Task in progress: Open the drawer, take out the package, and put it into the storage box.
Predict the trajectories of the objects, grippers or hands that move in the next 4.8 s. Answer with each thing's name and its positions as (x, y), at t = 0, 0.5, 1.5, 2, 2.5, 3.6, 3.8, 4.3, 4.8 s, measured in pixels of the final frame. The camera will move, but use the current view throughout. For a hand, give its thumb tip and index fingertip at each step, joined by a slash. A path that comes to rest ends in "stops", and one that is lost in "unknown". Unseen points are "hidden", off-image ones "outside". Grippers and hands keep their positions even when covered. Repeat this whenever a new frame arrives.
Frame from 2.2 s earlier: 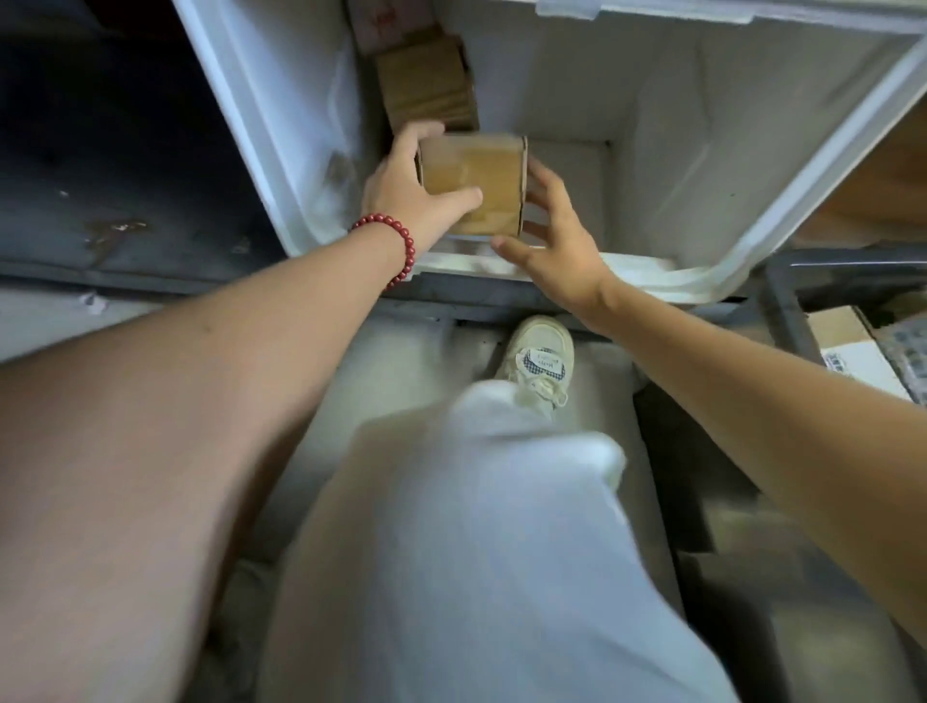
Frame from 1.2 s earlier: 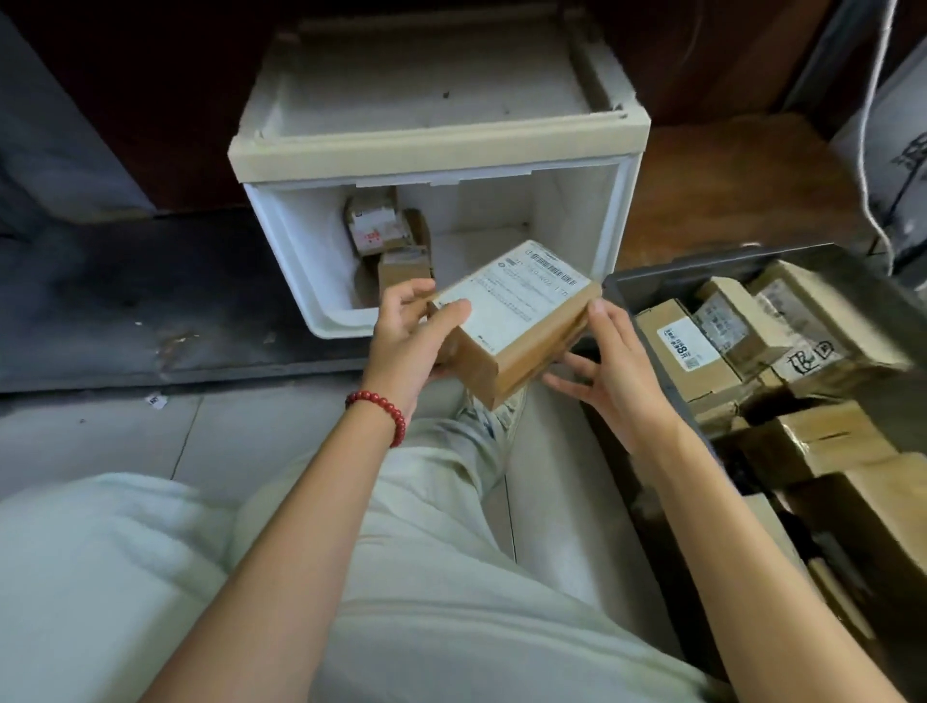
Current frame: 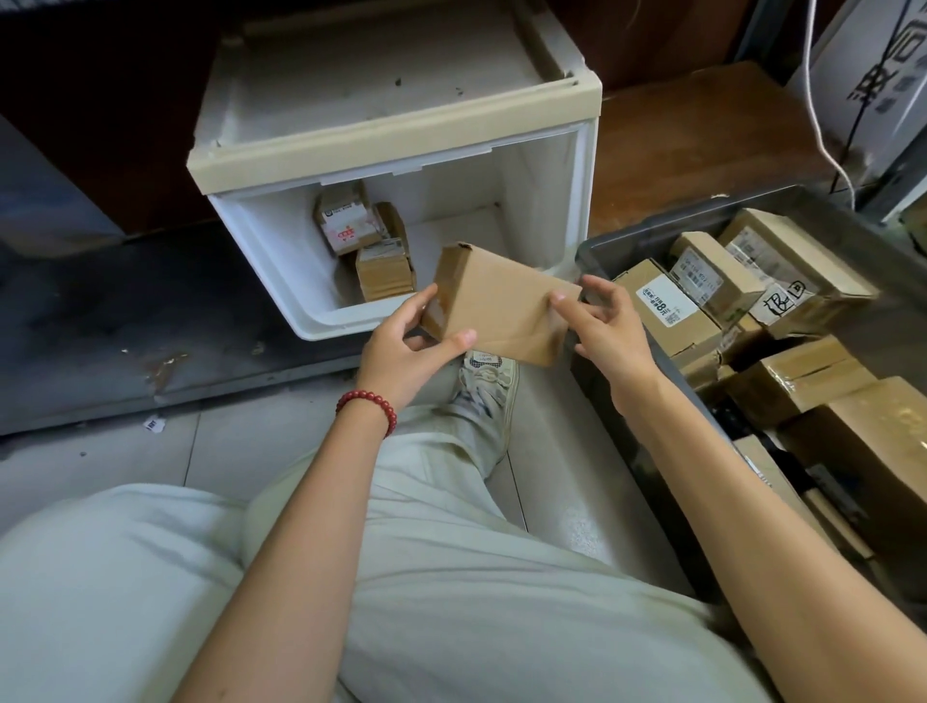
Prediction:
brown cardboard box with white shipping label: (500, 304) (488, 306) (664, 278) (860, 342) (862, 399) (840, 362) stops
left hand: (477, 332)/(440, 282) (457, 312)/(446, 320) (640, 262)/(605, 234) (850, 358)/(855, 248) (878, 379)/(846, 326) (838, 329)/(815, 309) (809, 310)/(791, 294) (562, 289)/(553, 268) (383, 327)/(361, 287)
right hand: (556, 290)/(577, 278) (559, 272)/(555, 271) (776, 267)/(738, 267) outside (917, 413)/outside (885, 362)/outside (866, 363)/(922, 336) (635, 284)/(651, 245) (462, 290)/(473, 255)

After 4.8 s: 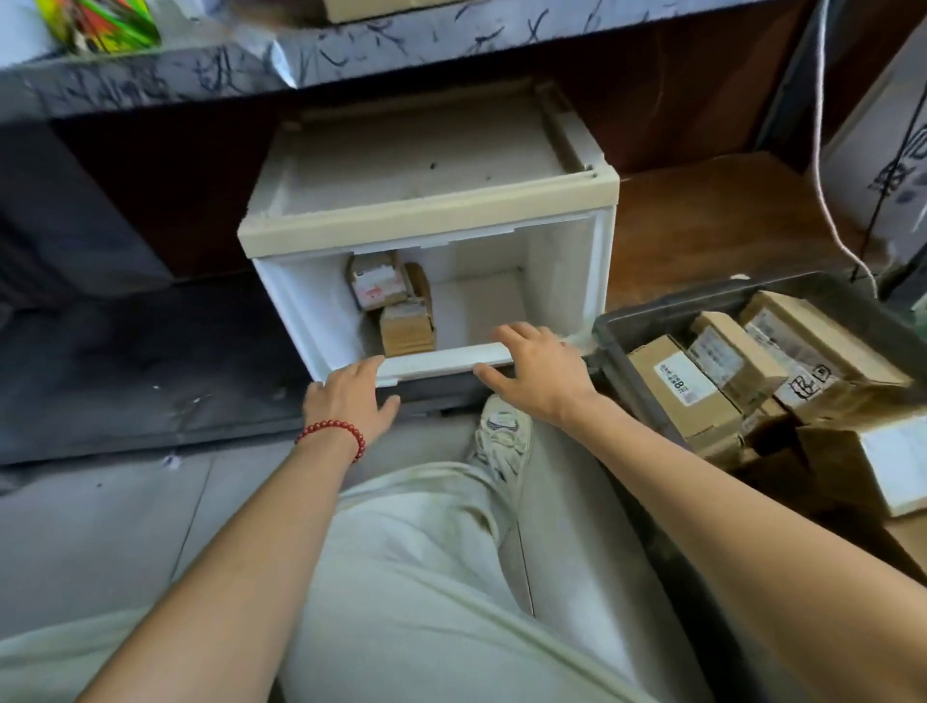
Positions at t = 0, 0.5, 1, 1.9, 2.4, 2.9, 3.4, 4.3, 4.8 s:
small cardboard box with check-marked label: (407, 328) (407, 328) (408, 323) (419, 343) (492, 350) (508, 379) (512, 384) (528, 378) (510, 369)
left hand: (398, 389)/(381, 349) (395, 357)/(378, 319) (402, 346)/(377, 313) (423, 335)/(391, 324) (480, 363)/(451, 337) (479, 372)/(468, 363) (492, 364)/(465, 332) (484, 402)/(473, 344) (461, 365)/(449, 358)
right hand: (476, 360)/(490, 326) (447, 342)/(456, 313) (425, 344)/(437, 315) (445, 392)/(452, 345) (554, 401)/(537, 365) (543, 399)/(591, 344) (551, 387)/(584, 358) (565, 383)/(593, 368) (577, 358)/(568, 363)

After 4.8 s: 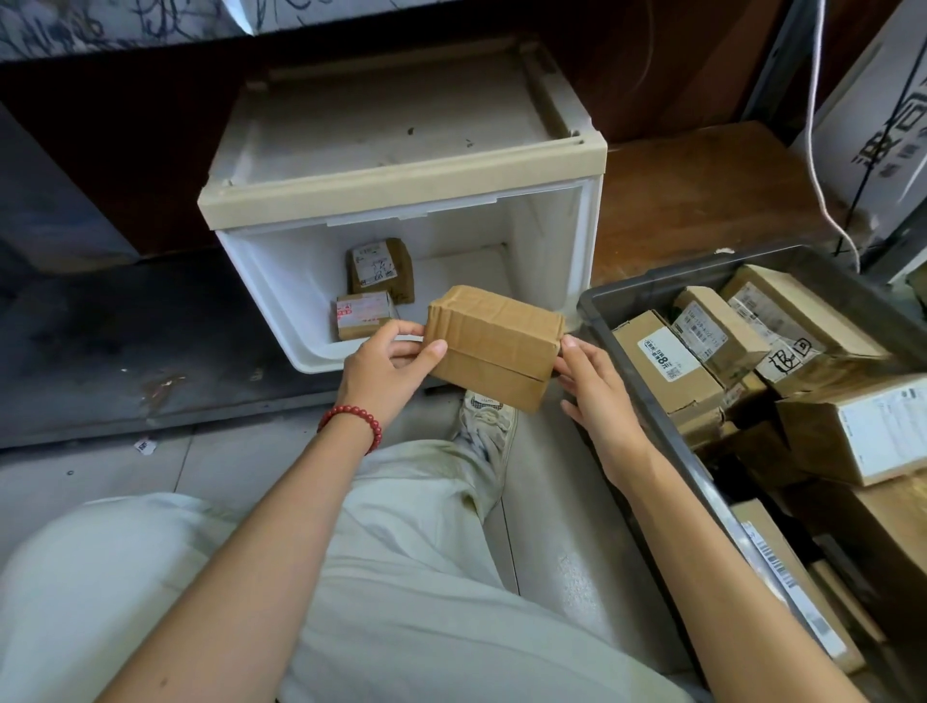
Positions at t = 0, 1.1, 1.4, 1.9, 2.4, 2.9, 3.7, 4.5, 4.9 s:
small cardboard box with check-marked label: (494, 346) (759, 330) (890, 428) (823, 461) (721, 458) (732, 455) stops
small cardboard box with red-printed tape: (364, 315) (364, 315) (364, 315) (364, 315) (364, 315) (364, 315) (364, 315) (372, 315) (372, 293)
left hand: (444, 343)/(430, 335) (705, 321)/(666, 286) (822, 398)/(801, 355) (756, 396)/(755, 365) (703, 391)/(705, 360) (633, 380)/(628, 344) (366, 359)/(351, 326) (371, 322)/(360, 316) (373, 305)/(371, 305)
right hand: (563, 335)/(554, 339) (813, 324)/(829, 305) (919, 434)/outside (825, 452)/(865, 441) (734, 456)/(780, 480) (721, 450)/(782, 442) (431, 325)/(443, 296) (391, 323)/(394, 313) (399, 307)/(392, 282)

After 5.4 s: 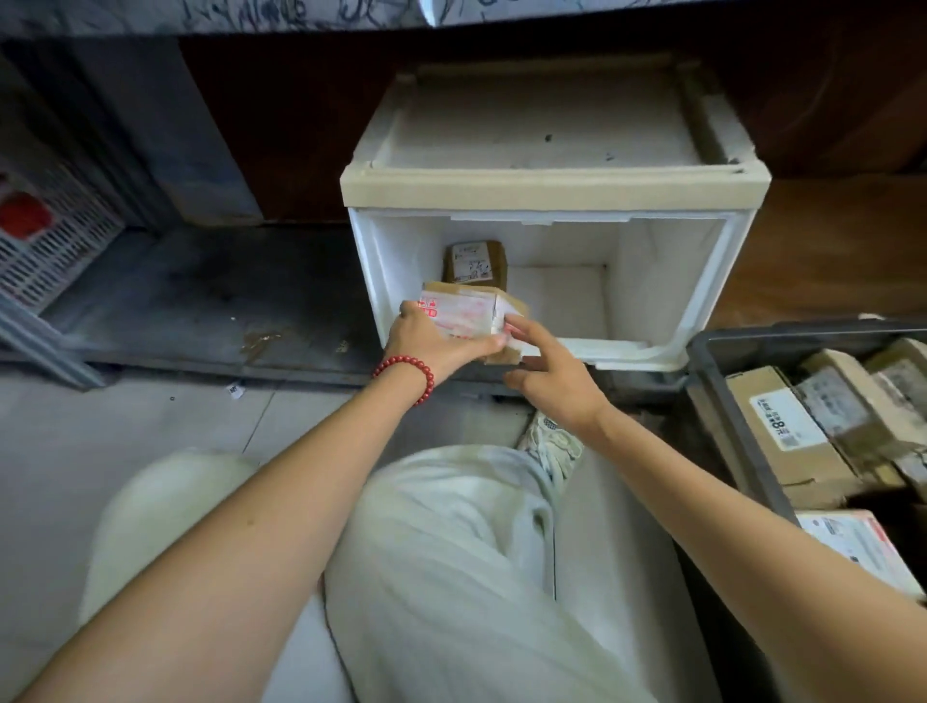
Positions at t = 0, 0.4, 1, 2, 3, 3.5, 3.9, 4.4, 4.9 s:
small cardboard box with red-printed tape: (471, 319) (586, 373) (603, 380) (610, 374) outside (904, 534) (872, 524) (860, 521) (886, 535)
left hand: (513, 333)/(435, 314) (598, 389)/(530, 345) (596, 351)/(560, 348) (581, 353)/(560, 322) outside outside/(867, 475) (917, 582)/(865, 472) (811, 463)/(775, 398) (567, 438)/(544, 394)
right hand: (509, 376)/(498, 320) (622, 419)/(656, 386) (679, 383)/(678, 377) (702, 375)/(682, 370) outside outside outside (877, 529)/(884, 507) (660, 454)/(670, 421)

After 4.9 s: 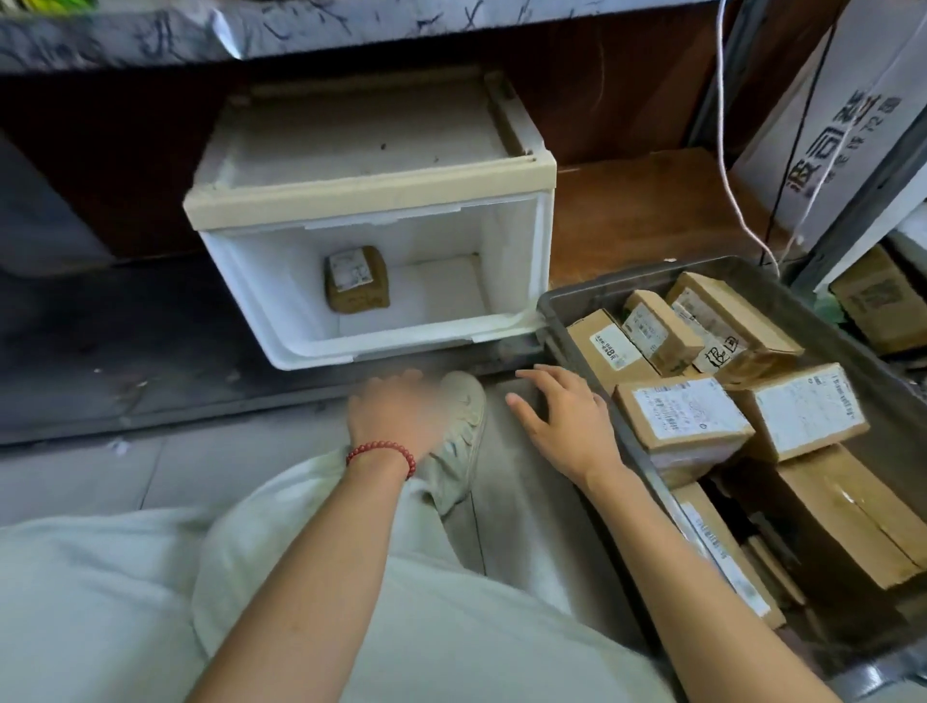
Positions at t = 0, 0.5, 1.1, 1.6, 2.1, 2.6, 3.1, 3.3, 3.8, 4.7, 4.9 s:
crumpled taped cardboard parcel with scribbled label: (356, 278) (356, 278) (356, 278) (356, 278) (388, 290) (425, 294) (459, 375) (472, 376) (472, 378) (465, 371) (465, 369)
left hand: (441, 399)/(418, 368) (332, 353)/(309, 322) (351, 315)/(329, 291) (372, 308)/(337, 284) (381, 297)/(377, 287) (407, 288)/(388, 287) (423, 360)/(408, 350) (425, 357)/(415, 349) (432, 356)/(414, 351) (437, 365)/(403, 349) (422, 343)/(409, 344)
right hand: (511, 392)/(518, 366) (412, 332)/(420, 312) (383, 297)/(392, 278) (375, 300)/(384, 276) (396, 289)/(404, 296) (436, 307)/(437, 314) (491, 372)/(529, 367) (527, 336)/(543, 339) (536, 343)/(533, 350) (501, 358)/(520, 347) (498, 351)/(518, 353)

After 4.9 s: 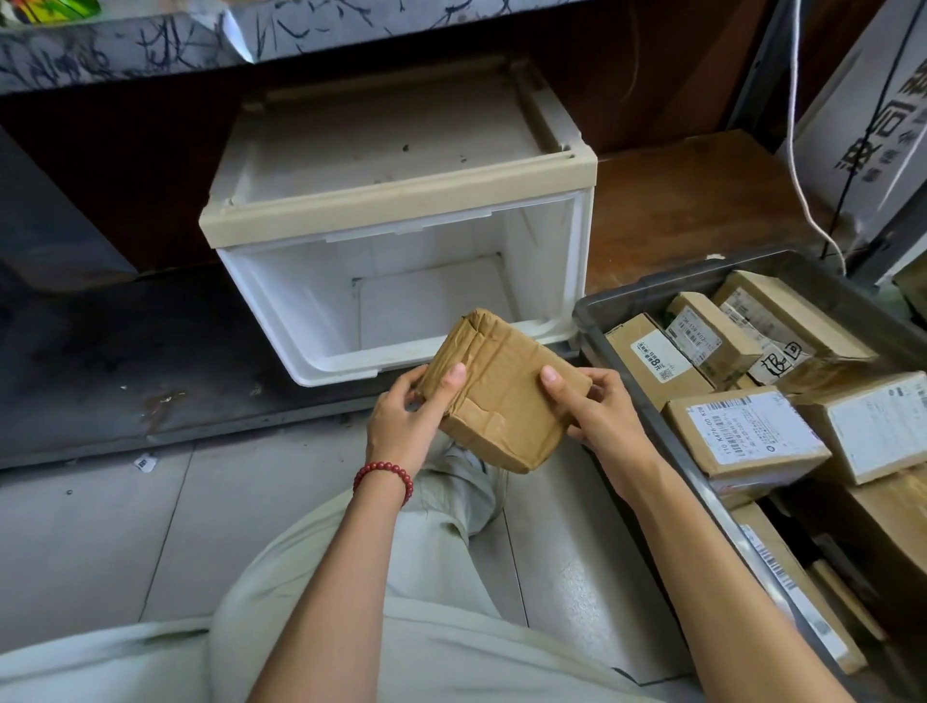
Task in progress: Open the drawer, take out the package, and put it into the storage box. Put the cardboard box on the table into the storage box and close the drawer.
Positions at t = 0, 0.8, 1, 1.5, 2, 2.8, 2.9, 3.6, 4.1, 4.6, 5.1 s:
crumpled taped cardboard parcel with scribbled label: (503, 388) (715, 362) (813, 371) outside outside outside outside outside hidden hidden hidden
left hand: (461, 369)/(443, 364) (695, 341)/(656, 301) (789, 339)/(751, 297) outside outside outside/(926, 420) (908, 442)/(895, 408) (468, 242)/(444, 201) outside outside outside
right hand: (543, 373)/(562, 371) (781, 359)/(798, 359) (873, 382)/(903, 381) outside outside outside outside (651, 244)/(685, 195) outside outside outside

